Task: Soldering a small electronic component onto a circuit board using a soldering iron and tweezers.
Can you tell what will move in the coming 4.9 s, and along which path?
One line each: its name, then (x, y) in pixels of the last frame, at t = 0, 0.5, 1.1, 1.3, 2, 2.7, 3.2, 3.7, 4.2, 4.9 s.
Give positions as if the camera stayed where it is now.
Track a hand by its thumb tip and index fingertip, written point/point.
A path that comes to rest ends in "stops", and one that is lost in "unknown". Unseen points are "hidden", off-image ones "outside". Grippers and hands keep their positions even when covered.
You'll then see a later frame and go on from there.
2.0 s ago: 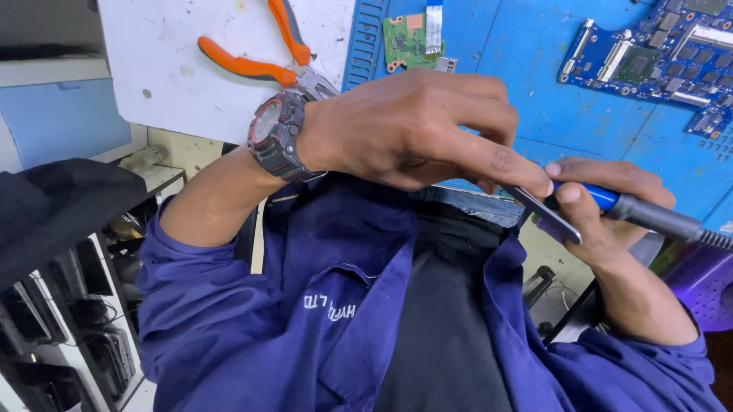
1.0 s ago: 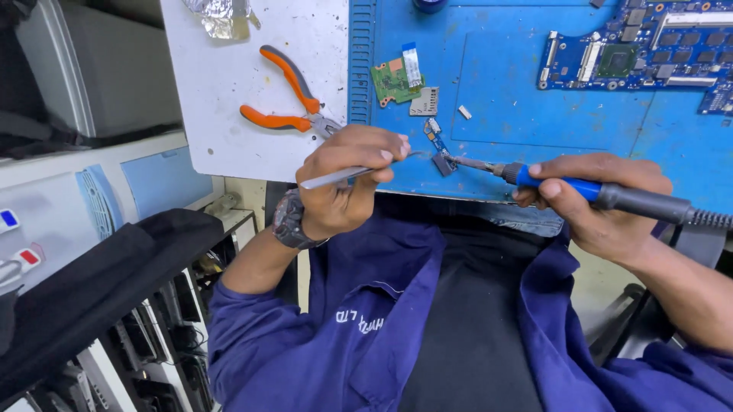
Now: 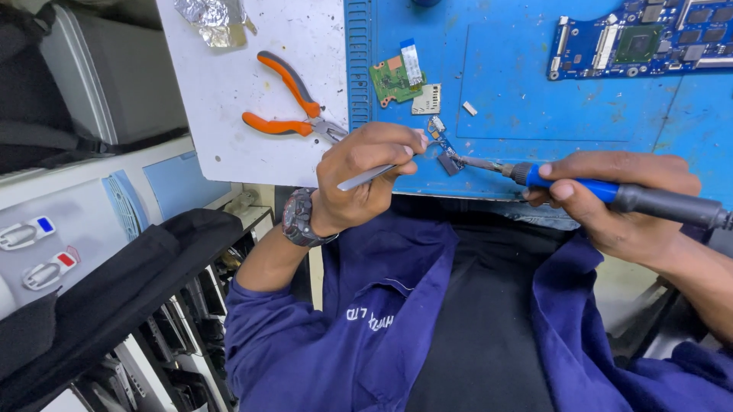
blue soldering iron: (598, 190) (594, 200) (592, 204) (591, 206) (572, 221) (574, 222) (588, 217) stops
right hand: (555, 186)/(547, 167) (551, 196)/(550, 181) (548, 201)/(546, 184) (546, 204)/(544, 186) (533, 212)/(530, 202) (532, 215)/(531, 202) (545, 212)/(543, 195) stops

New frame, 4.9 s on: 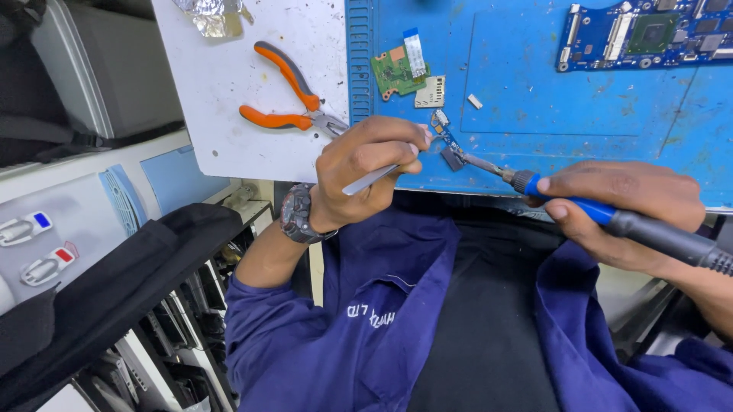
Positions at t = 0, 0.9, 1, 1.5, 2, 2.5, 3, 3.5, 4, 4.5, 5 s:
metal tweezers: (388, 168) (388, 168) (388, 169) (389, 168) (389, 168) (390, 169) (390, 170) (379, 168) (380, 147) (386, 140) (386, 171)
left hand: (412, 152)/(410, 154) (412, 153)/(410, 154) (411, 152)/(410, 156) (410, 155)/(412, 156) (410, 152)/(411, 157) (409, 154)/(413, 157) (409, 155)/(411, 159) (402, 162)/(402, 155) (401, 147)/(400, 132) (403, 141)/(396, 132) (408, 172)/(399, 163)

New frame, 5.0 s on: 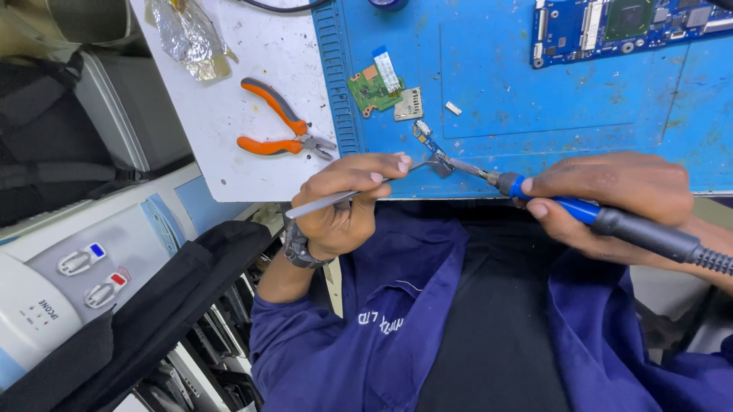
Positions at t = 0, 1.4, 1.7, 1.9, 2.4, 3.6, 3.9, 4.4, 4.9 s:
metal tweezers: (361, 189) (454, 145) (441, 130) (427, 127) (427, 122) (418, 99) (411, 104) (406, 112) (408, 114)
blue soldering iron: (577, 211) (636, 229) (619, 217) (605, 215) (598, 207) (630, 187) (611, 196) (603, 206) (603, 207)
left hand: (384, 188)/(372, 181) (435, 146)/(453, 131) (434, 137)/(446, 119) (431, 131)/(423, 114) (439, 125)/(411, 109) (448, 114)/(413, 88) (433, 112)/(399, 94) (425, 118)/(400, 98) (424, 118)/(411, 99)
right hand: (529, 202)/(530, 196) (583, 223)/(576, 208) (565, 214)/(567, 198) (555, 207)/(558, 197) (555, 202)/(559, 185) (586, 167)/(594, 164) (571, 188)/(577, 176) (560, 195)/(568, 186) (559, 199)/(562, 185)

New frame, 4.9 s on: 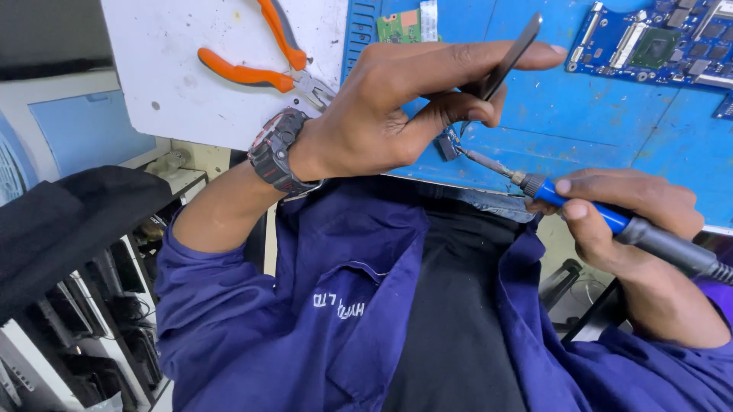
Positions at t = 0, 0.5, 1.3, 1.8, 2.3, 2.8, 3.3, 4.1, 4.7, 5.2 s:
metal tweezers: (496, 79) (494, 84) (460, 58) (449, 66) (471, 79) (498, 77) (495, 87) stops
blue soldering iron: (602, 216) (603, 218) (615, 202) (607, 199) (607, 201) stops
left hand: (492, 90)/(536, 59) (478, 90)/(537, 59) (478, 73)/(507, 22) (473, 88)/(497, 39) (477, 93)/(514, 52) (480, 97)/(519, 33) (475, 101)/(523, 40) (475, 102)/(522, 42) stops

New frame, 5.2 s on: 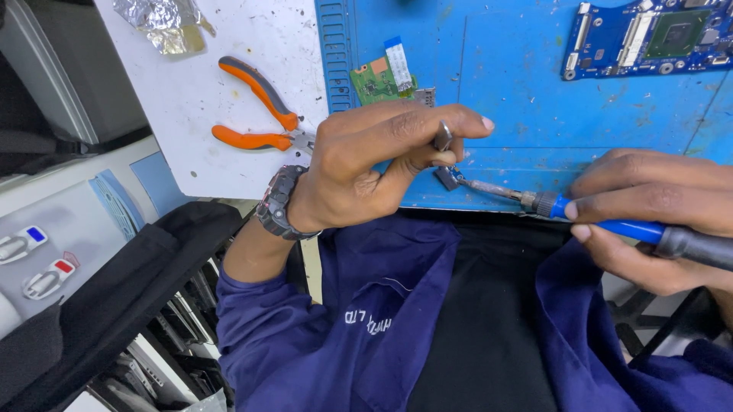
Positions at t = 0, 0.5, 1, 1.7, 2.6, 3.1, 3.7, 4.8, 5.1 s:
metal tweezers: (443, 142) (443, 141) (404, 106) (412, 109) (413, 111) (407, 109) (424, 115) (427, 124) (427, 126)
blue soldering iron: (626, 229) (630, 230) (652, 211) (638, 215) (627, 216) (630, 218) (616, 245) (598, 265) (599, 262)
left hand: (443, 142)/(438, 114) (443, 140)/(435, 115) (424, 128)/(430, 95) (433, 132)/(442, 95) (437, 137)/(444, 103) (430, 135)/(436, 100) (444, 138)/(449, 109) (444, 142)/(445, 115) (442, 144)/(447, 118)
right hand: (579, 231)/(566, 216) (578, 229)/(570, 216) (622, 223)/(602, 188) (597, 228)/(572, 183) (587, 228)/(584, 190) (591, 230)/(587, 191) (568, 233)/(566, 218) (549, 259)/(545, 244) (554, 251)/(546, 234)

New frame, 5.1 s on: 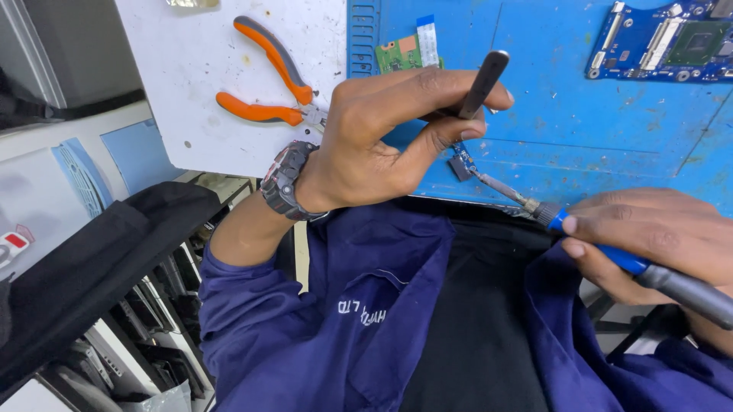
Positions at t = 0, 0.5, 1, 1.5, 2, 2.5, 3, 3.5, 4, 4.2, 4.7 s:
metal tweezers: (473, 103) (474, 102) (472, 103) (471, 103) (472, 103) (435, 112) (437, 84) (431, 89) (434, 93) (437, 95) (439, 89)
blue soldering iron: (613, 256) (615, 250) (624, 234) (612, 232) (612, 233) (612, 234) (612, 234) (615, 237) stops
left hand: (485, 124)/(498, 95) (485, 125)/(500, 98) (483, 122)/(498, 96) (482, 121)/(499, 97) (485, 121)/(500, 94) (462, 129)/(473, 95) (451, 100)/(444, 63) (439, 98)/(421, 70) (441, 104)/(424, 77) (447, 107)/(429, 84) (448, 99)/(433, 79)
right hand: (567, 244)/(562, 227) (567, 243)/(564, 226) (570, 229)/(573, 206) (561, 228)/(562, 206) (561, 230)/(561, 207) (561, 228)/(560, 209) (560, 230)/(560, 215) (559, 229)/(560, 215) (561, 231)/(563, 214) (560, 230)/(563, 213) (568, 226)/(564, 220)

